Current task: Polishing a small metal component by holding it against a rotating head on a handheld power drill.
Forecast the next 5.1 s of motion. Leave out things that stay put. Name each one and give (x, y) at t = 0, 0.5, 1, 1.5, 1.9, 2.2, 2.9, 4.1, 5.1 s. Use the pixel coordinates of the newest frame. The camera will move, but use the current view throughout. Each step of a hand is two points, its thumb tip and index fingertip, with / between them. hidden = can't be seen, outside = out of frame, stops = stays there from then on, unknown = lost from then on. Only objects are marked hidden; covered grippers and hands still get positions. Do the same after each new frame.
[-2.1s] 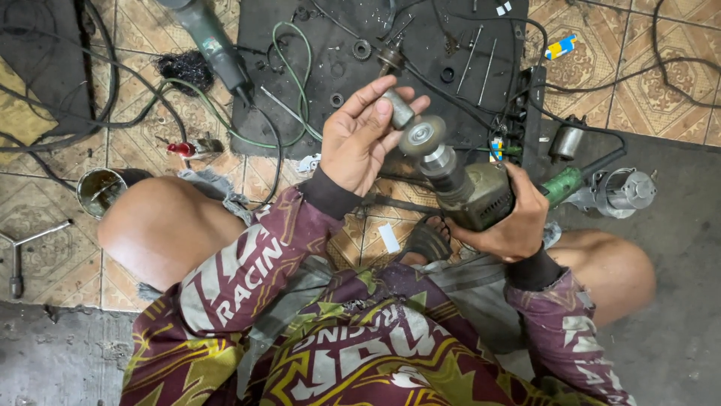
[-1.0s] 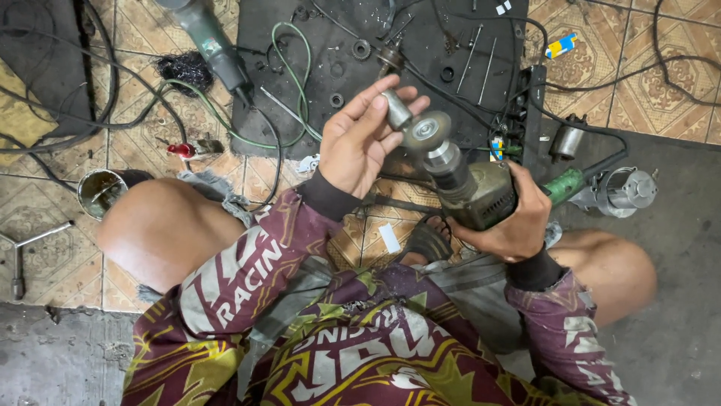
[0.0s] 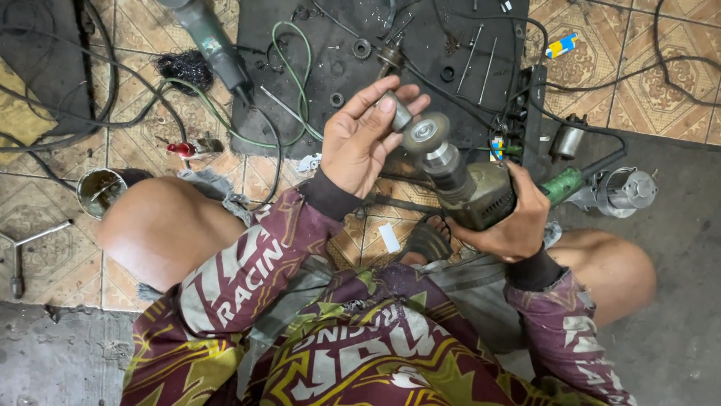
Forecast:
left hand: (385, 109)/(395, 81) (386, 111)/(396, 84) (384, 111)/(394, 77) (382, 107)/(395, 76) (376, 102)/(386, 72) (383, 104)/(391, 76) (367, 96)/(378, 75) (382, 109)/(391, 84) (389, 105)/(391, 82)

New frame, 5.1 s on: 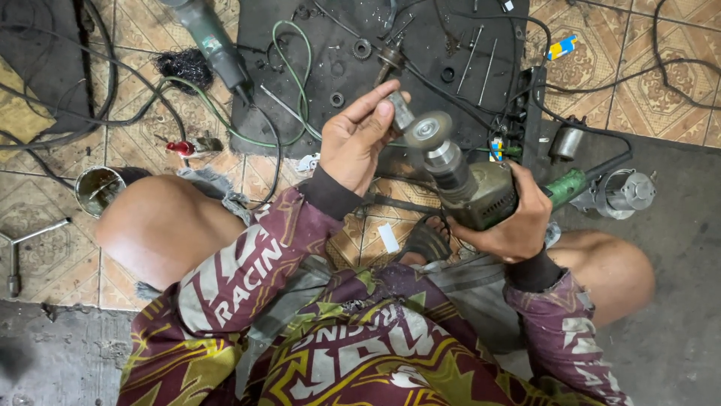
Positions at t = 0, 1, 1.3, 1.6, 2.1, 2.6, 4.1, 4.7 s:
small cylindrical metal plunger: (400, 112) (405, 121) (410, 129) (409, 129) (409, 134) (408, 135) (407, 132) (399, 111)
left hand: (390, 104)/(392, 81) (401, 113)/(401, 89) (406, 116)/(410, 96) (404, 113)/(409, 93) (406, 119)/(410, 99) (405, 121)/(411, 105) (399, 118)/(408, 96) (384, 99)/(392, 83)

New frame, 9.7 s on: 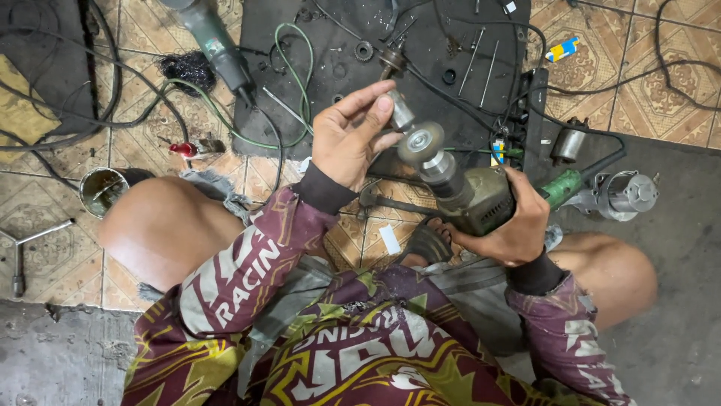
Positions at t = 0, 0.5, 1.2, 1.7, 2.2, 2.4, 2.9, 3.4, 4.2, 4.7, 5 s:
small cylindrical metal plunger: (399, 111) (399, 118) (399, 118) (397, 116) (391, 112) (395, 114) (398, 118) (385, 113) (386, 123) (407, 122) (408, 122)
left hand: (387, 98)/(387, 83) (390, 100)/(387, 87) (392, 99)/(386, 89) (389, 93)/(383, 84) (374, 95)/(379, 82) (381, 89)/(380, 85) (394, 98)/(383, 106) (380, 90)/(376, 105) (385, 105)/(388, 117) (394, 113)/(414, 101) (394, 118)/(413, 102)
right hand: (451, 225)/(489, 170) (451, 224)/(491, 170) (450, 223)/(491, 168) (452, 221)/(493, 169) (457, 218)/(503, 163) (453, 221)/(492, 172) (452, 220)/(495, 166) (455, 222)/(496, 170) (454, 215)/(501, 166) stops

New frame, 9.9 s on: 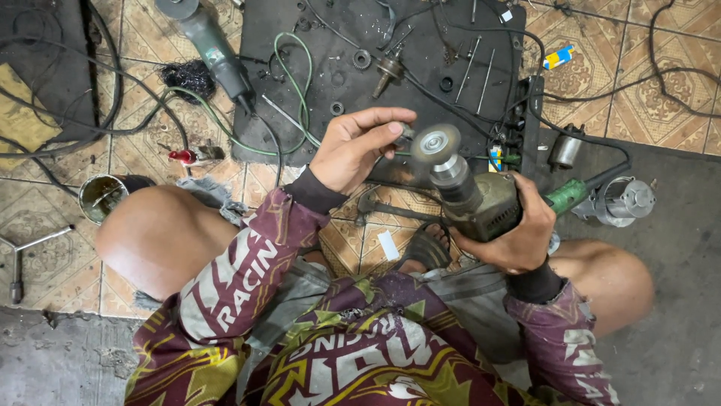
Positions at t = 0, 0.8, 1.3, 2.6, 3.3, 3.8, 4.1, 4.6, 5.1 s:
small cylindrical metal plunger: (402, 132) (395, 113) (391, 124) (380, 127) (395, 131) (396, 142) (400, 141) (400, 145) (405, 149)
power drill with wire wheel: (481, 203) (490, 201) (483, 202) (486, 202) (492, 216) (479, 214) stops
left hand: (398, 127)/(407, 113) (384, 105)/(394, 92) (403, 131)/(397, 108) (409, 156)/(414, 84) (407, 156)/(408, 120) (406, 154)/(414, 129) (407, 151)/(417, 129) stops
right hand: (453, 229)/(495, 178) (456, 228)/(504, 173) (452, 228)/(497, 176) (456, 226)/(500, 176) (456, 239)/(507, 189) (448, 236)/(495, 185) stops

